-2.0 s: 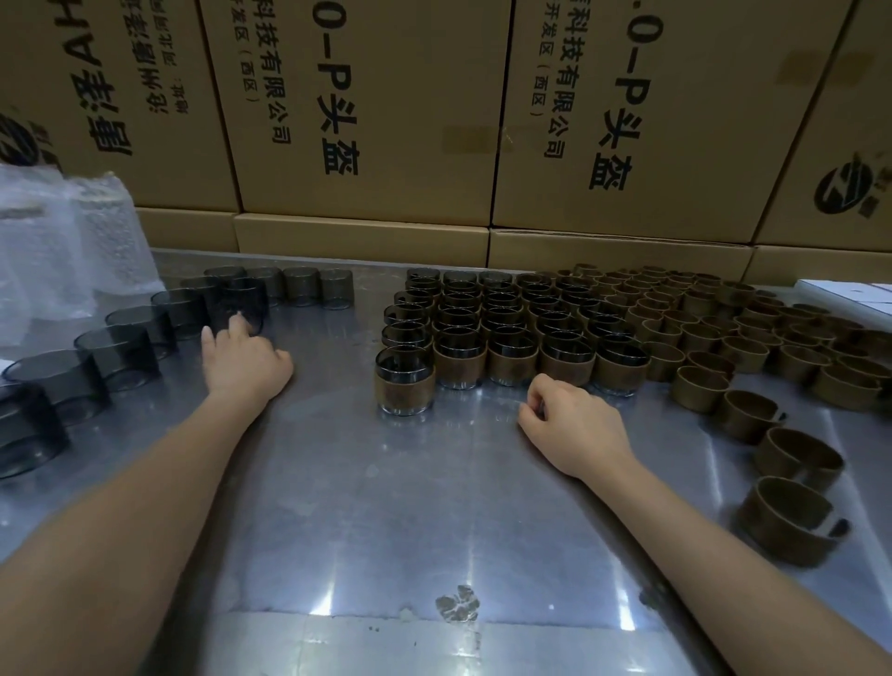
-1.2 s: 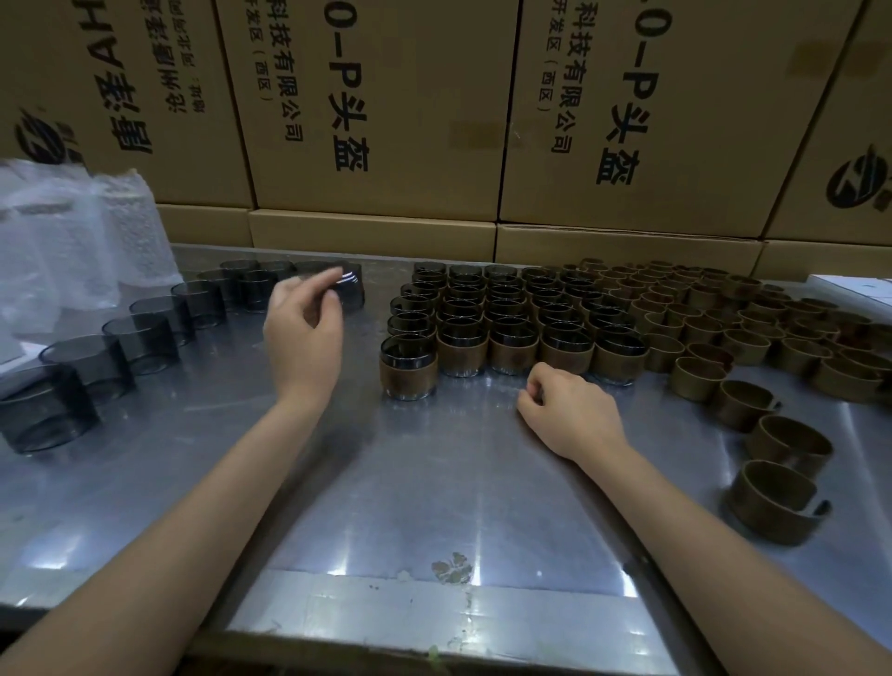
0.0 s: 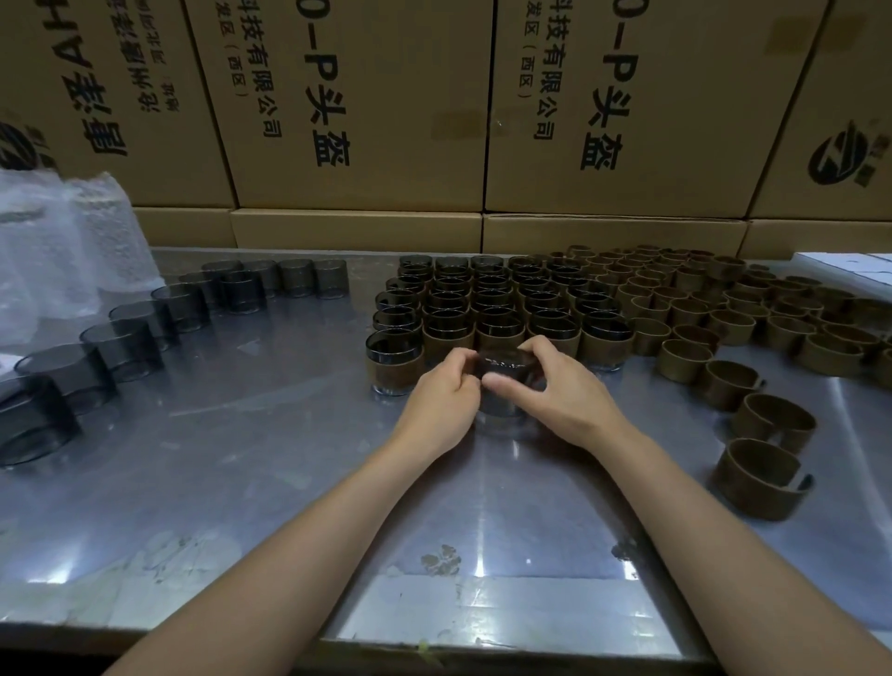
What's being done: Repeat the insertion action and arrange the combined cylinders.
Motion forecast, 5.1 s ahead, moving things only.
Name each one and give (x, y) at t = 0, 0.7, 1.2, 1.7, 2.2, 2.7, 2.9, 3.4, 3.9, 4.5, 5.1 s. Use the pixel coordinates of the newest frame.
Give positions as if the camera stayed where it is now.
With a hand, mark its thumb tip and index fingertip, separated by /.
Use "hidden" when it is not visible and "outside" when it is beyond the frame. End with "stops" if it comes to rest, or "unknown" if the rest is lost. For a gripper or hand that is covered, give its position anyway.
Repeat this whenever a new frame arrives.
smoky black glass cylinder: (505, 379) (535, 404) (535, 404) (535, 404) (535, 404) (519, 391) (516, 389) (507, 387) (500, 377) (498, 368) (499, 367)
brown split ring sleeve: (683, 361) (678, 354) (653, 328) (553, 338) (536, 355) (523, 352) (518, 352) (505, 349) (502, 338) (498, 335) (499, 342)
left hand: (470, 373)/(486, 354) (481, 393)/(509, 368) (489, 392)/(510, 376) (522, 368)/(504, 304) (502, 355)/(534, 332) (504, 345)/(520, 324) (495, 341)/(515, 322) (497, 344)/(497, 337) (494, 331)/(523, 338) (477, 325)/(510, 329) (470, 323)/(502, 329)
right hand: (488, 374)/(508, 362) (641, 366)/(671, 341) (647, 336)/(663, 335) (538, 306)/(549, 349) (511, 337)/(527, 365) (520, 353)/(514, 314) (534, 339)/(510, 319) (512, 334)/(510, 343) (504, 332)/(505, 318) (511, 327)/(508, 314) (519, 327)/(512, 315)

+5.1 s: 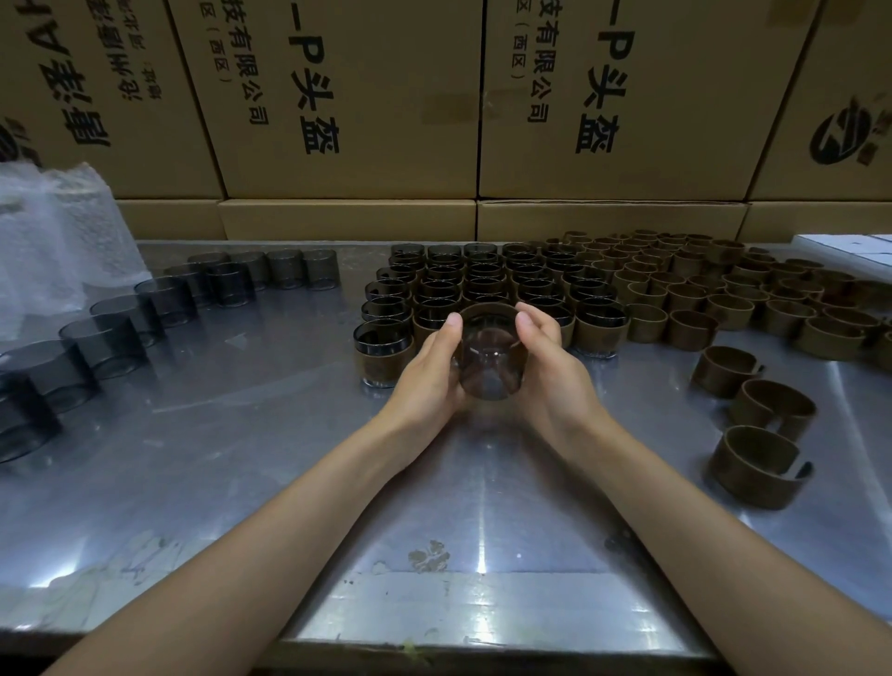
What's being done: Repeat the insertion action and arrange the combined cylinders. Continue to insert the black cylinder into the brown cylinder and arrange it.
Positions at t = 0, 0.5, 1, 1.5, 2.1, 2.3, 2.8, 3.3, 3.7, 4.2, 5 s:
smoky black glass cylinder: (489, 357) (480, 345) (496, 327) (497, 331) (479, 373) (470, 368) (442, 359) stops
brown split ring sleeve: (489, 330) (483, 322) (497, 318) (497, 327) (479, 378) (470, 373) (442, 367) stops
left hand: (458, 312)/(493, 317) (457, 313)/(485, 312) (468, 301)/(505, 319) (456, 295)/(512, 322) (477, 350)/(462, 352) (480, 393)/(456, 328) (423, 383)/(382, 304) (330, 360)/(326, 322) (289, 317)/(278, 298) (251, 314)/(241, 285) (269, 318)/(254, 321)
right hand: (510, 315)/(503, 302) (501, 321)/(466, 351) (529, 322)/(483, 321) (547, 298)/(475, 316) (480, 352)/(483, 354) (470, 364)/(484, 326) (435, 370)/(467, 349) (502, 322)/(493, 375) (489, 332)/(491, 384) (484, 333)/(495, 384) (483, 333)/(485, 384)

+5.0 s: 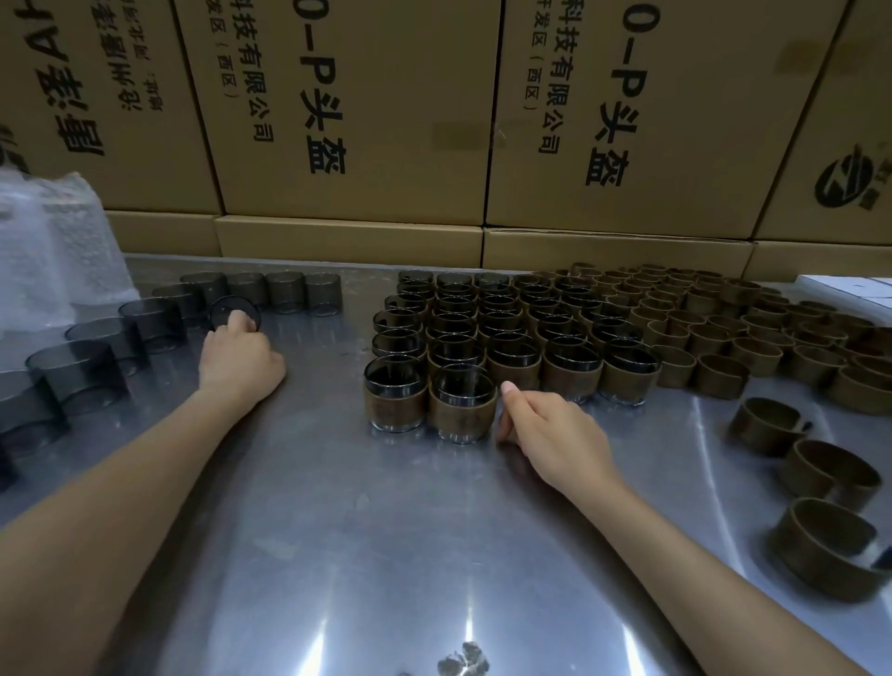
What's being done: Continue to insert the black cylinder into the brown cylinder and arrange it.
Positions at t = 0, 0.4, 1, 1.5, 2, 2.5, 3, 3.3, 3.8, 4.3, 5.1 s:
smoky black glass cylinder: (234, 316) (308, 330) (573, 352) (582, 439) (585, 446) (585, 450) (578, 451) (578, 451) (578, 451) (570, 435) (565, 433)
brown split ring sleeve: (768, 425) (768, 425) (768, 425) (768, 425) (768, 425) (763, 431) (621, 401) (596, 418) (569, 391) (567, 394) (565, 386)
left hand: (267, 347)/(250, 350) (304, 307)/(300, 296) (504, 330)/(534, 323) (587, 455)/(568, 410) (588, 459)/(562, 397) (588, 458)/(562, 401) (575, 389)/(567, 385) (580, 387)/(598, 376) (549, 377)/(561, 389) (557, 388)/(571, 372) (549, 378)/(572, 374)
right hand: (508, 377)/(507, 433) (510, 378)/(510, 431) (500, 385)/(534, 326) (552, 490)/(557, 424) (650, 412)/(643, 379) (684, 430)/(689, 404) (637, 331)/(605, 331) (588, 347)/(562, 350) (558, 361)/(544, 357) (565, 357)/(543, 366) (561, 386)/(558, 365)

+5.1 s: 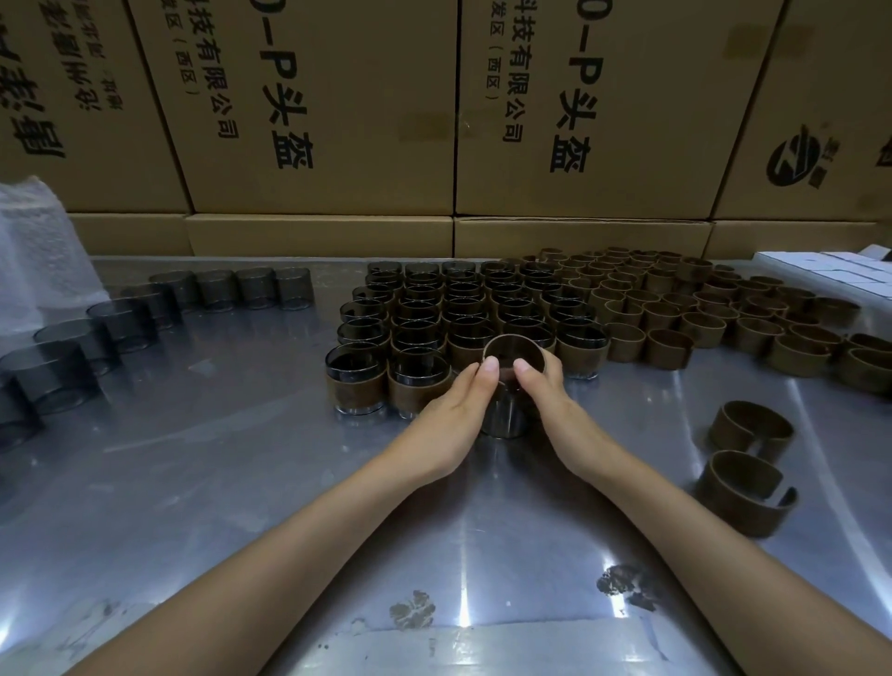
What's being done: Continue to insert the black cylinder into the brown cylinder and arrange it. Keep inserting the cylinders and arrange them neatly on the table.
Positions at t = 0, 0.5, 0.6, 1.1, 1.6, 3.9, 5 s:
smoky black glass cylinder: (507, 403) (504, 397) (505, 397) (519, 387) (524, 355) (486, 416) (489, 386)
brown split ring sleeve: (513, 362) (506, 371) (506, 372) (520, 370) (525, 346) (481, 395) (488, 397)
left hand: (495, 355)/(520, 351) (483, 363)/(511, 372) (486, 369)/(512, 374) (496, 353)/(518, 361) (493, 339)/(528, 363) (530, 483)/(563, 454) (433, 408)/(401, 346)
right hand: (510, 363)/(510, 344) (530, 358)/(517, 341) (529, 360)/(515, 342) (531, 358)/(501, 352) (547, 341)/(506, 347) (498, 406)/(502, 375) (469, 388)/(479, 337)

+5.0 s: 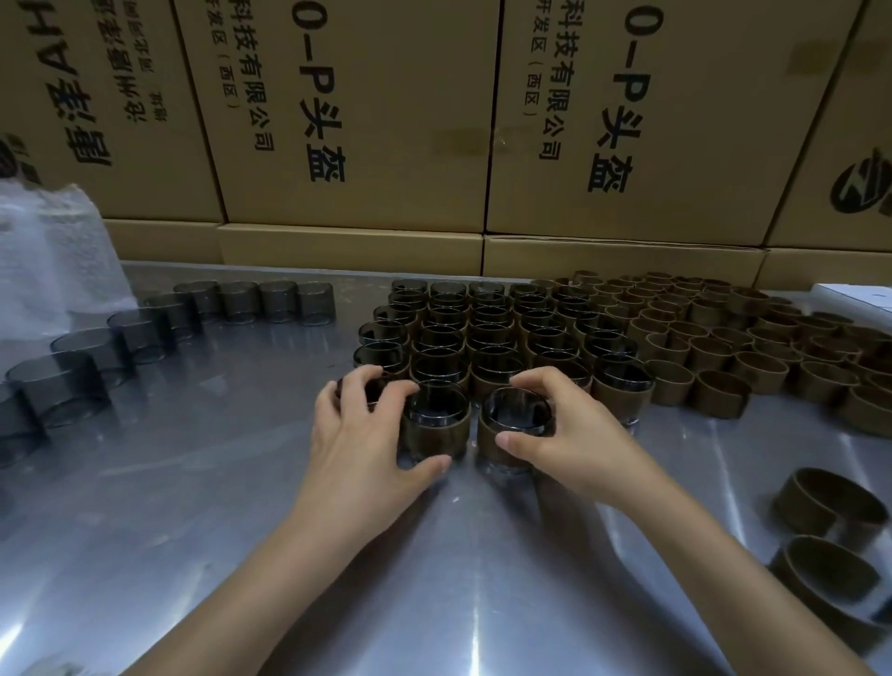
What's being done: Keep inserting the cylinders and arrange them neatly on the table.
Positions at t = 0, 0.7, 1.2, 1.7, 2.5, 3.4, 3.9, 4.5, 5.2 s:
smoky black glass cylinder: (279, 301) (279, 301) (279, 301) (279, 301) (279, 301) (279, 301) (281, 298) (272, 333) (241, 392)
smoky black glass cylinder: (316, 302) (316, 302) (316, 302) (316, 302) (316, 302) (316, 302) (314, 299) (317, 330) (304, 389)
smoky black glass cylinder: (240, 301) (240, 301) (240, 301) (240, 301) (240, 301) (240, 301) (241, 292) (226, 329) (176, 386)
brown split ring sleeve: (829, 509) (829, 509) (841, 504) (827, 482) (763, 450) stops
brown split ring sleeve: (833, 590) (833, 590) (768, 521) (725, 477) (696, 449) stops
left hand: (450, 452)/(419, 378) (449, 443)/(423, 378) (424, 391)/(408, 365) (420, 396)/(417, 376) (286, 337)/(307, 346) (308, 330)/(290, 287) (329, 304)/(298, 293) (315, 347)/(297, 323) (338, 395)/(314, 370)
right hand: (491, 431)/(505, 372) (501, 424)/(501, 361) (669, 499)/(714, 467) (712, 401)/(733, 383) (645, 363)/(673, 350) (660, 351)/(683, 357) (661, 346)/(666, 365) (646, 337)/(656, 341) (581, 394)/(587, 371)

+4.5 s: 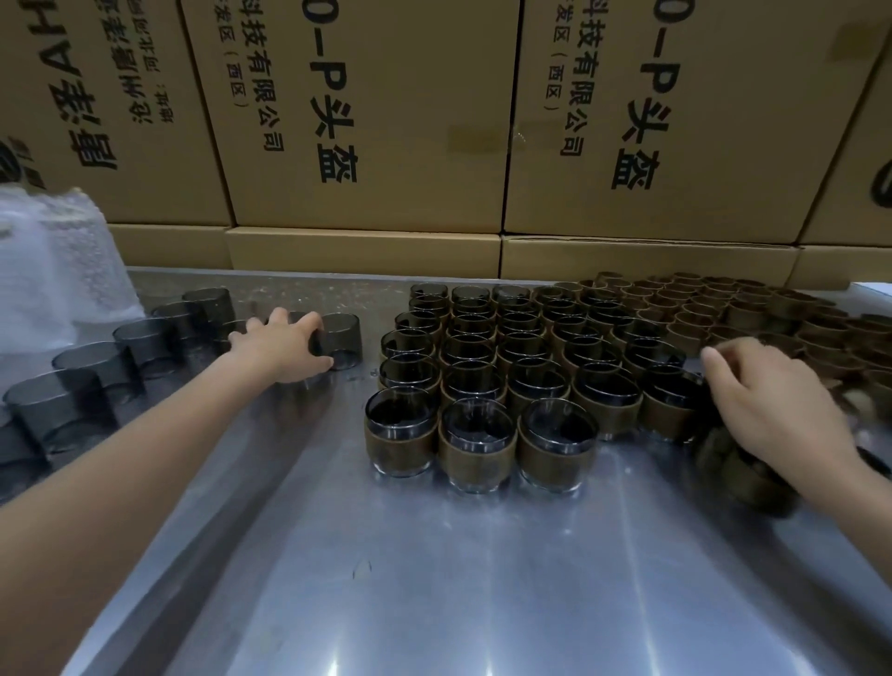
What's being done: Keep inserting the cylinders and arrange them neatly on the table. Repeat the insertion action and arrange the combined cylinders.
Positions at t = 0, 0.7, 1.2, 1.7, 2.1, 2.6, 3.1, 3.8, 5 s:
smoky black glass cylinder: (290, 346) (258, 426) (474, 350) (610, 488) (626, 553) (617, 545) (622, 553) (619, 558) (615, 557)
smoky black glass cylinder: (337, 342) (328, 411) (265, 422) stops
smoky black glass cylinder: (240, 342) (185, 414) (183, 436) stops
brown split ring sleeve: (760, 477) (760, 477) (760, 477) (760, 477) (760, 477) (764, 462) (673, 442) (601, 460) (610, 469)
left hand: (333, 358)/(314, 332) (364, 414)/(336, 385) (488, 348)/(455, 332) (615, 509)/(574, 407) (629, 590)/(595, 479) (643, 591)/(589, 475) (653, 534)/(602, 394) (602, 472)/(603, 472) (609, 487)/(600, 463)
right hand: (705, 347)/(711, 351) (640, 413)/(642, 387) (600, 441)/(579, 402) (590, 484)/(591, 416) (571, 558)/(579, 468) (754, 465)/(782, 458) (702, 405)/(677, 440) (635, 462)/(585, 456) (624, 506)/(608, 446)

